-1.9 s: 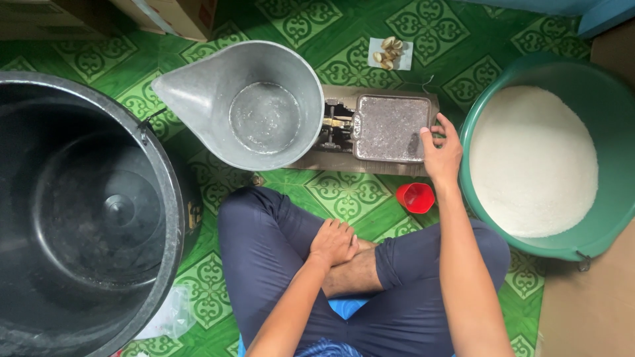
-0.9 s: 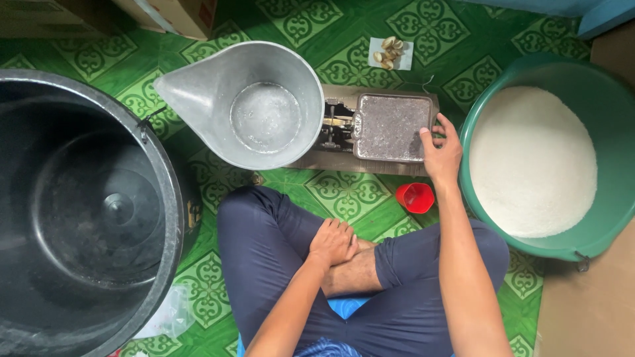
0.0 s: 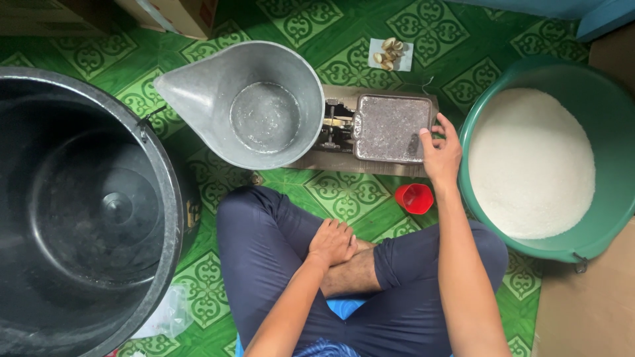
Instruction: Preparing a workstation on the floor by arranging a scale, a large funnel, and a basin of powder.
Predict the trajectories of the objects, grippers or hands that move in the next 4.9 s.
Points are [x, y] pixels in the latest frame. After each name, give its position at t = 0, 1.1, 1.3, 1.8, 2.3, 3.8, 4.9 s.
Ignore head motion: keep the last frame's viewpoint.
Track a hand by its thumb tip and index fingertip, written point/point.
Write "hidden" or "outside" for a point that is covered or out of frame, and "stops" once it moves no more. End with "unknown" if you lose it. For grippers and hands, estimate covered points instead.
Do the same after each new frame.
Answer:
left hand: [357, 239]/[348, 235] [356, 237]/[347, 233] [357, 238]/[347, 230] [352, 231]/[340, 230] [348, 245]/[345, 220] [357, 246]/[350, 241] [358, 245]/[351, 241]
right hand: [424, 132]/[441, 115] [423, 132]/[440, 114] [421, 143]/[438, 120] [423, 167]/[431, 147] [422, 168]/[433, 149] [399, 160]/[418, 133] [401, 159]/[419, 133]

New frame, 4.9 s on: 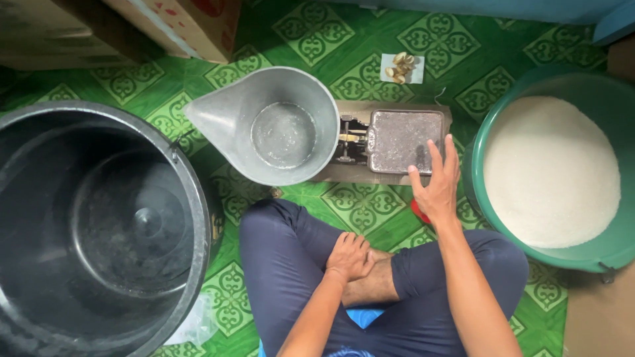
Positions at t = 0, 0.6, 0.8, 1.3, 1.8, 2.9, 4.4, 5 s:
bunch of small dark brass weights: [275, 192] [275, 192] [275, 192] hidden hidden [279, 177] [365, 214] hidden
left hand: [372, 254]/[365, 249] [371, 250]/[365, 246] [363, 264]/[362, 255] [246, 302]/[248, 293] [275, 195]/[256, 185] [282, 185]/[277, 182] [359, 219]/[356, 211] [357, 216]/[361, 205]
right hand: [411, 169]/[429, 143] [400, 205]/[407, 202] [378, 246]/[379, 254] [339, 262]/[338, 250] [311, 283]/[333, 250] [391, 296]/[408, 267] [372, 215]/[377, 209] [366, 212]/[373, 210]

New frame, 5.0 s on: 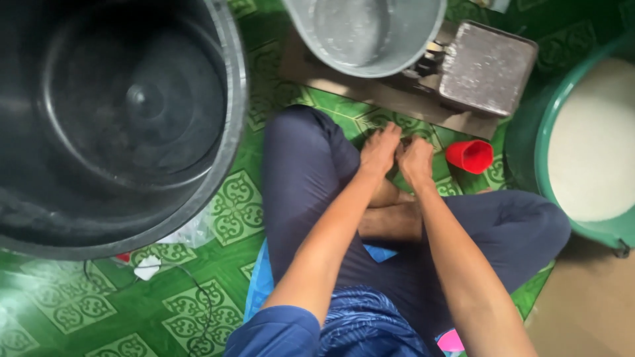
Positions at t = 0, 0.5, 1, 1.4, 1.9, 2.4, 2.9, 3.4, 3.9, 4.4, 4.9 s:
large brass weight: hidden hidden hidden hidden hidden hidden [282, 226] [475, 209] outside [576, 15] [577, 9]
left hand: [390, 147]/[397, 135] [397, 146]/[400, 142] [404, 165]/[413, 158] [403, 187]/[414, 181] [263, 144]/[247, 131] [285, 140]/[272, 126] [313, 231]/[293, 207] [441, 217]/[433, 170] [367, 133]/[354, 126] [364, 127]/[354, 125] [362, 128]/[354, 126]
right hand: [401, 144]/[406, 144] [412, 154]/[422, 138] [427, 163]/[433, 154] [384, 153]/[392, 133] [379, 229]/[378, 209] [359, 233]/[356, 221] [311, 238]/[310, 205] [457, 199]/[463, 189] [566, 52]/[586, 46] [514, 45]/[528, 37] [515, 44]/[528, 35]

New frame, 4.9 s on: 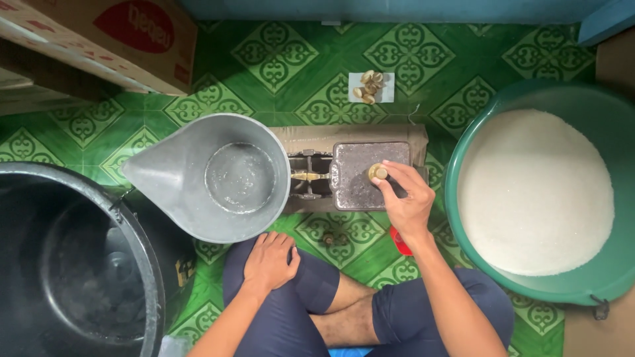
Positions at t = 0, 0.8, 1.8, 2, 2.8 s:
large brass weight: [378, 174] [377, 174] [374, 174] [372, 176] [311, 248]
left hand: [295, 252]/[290, 249] [295, 252]/[291, 249] [295, 252]/[290, 249] [294, 252]/[290, 249] [245, 316]/[249, 316]
right hand: [374, 176]/[379, 169] [373, 175]/[380, 167] [372, 175]/[377, 168] [371, 176]/[379, 168] [337, 271]/[344, 277]

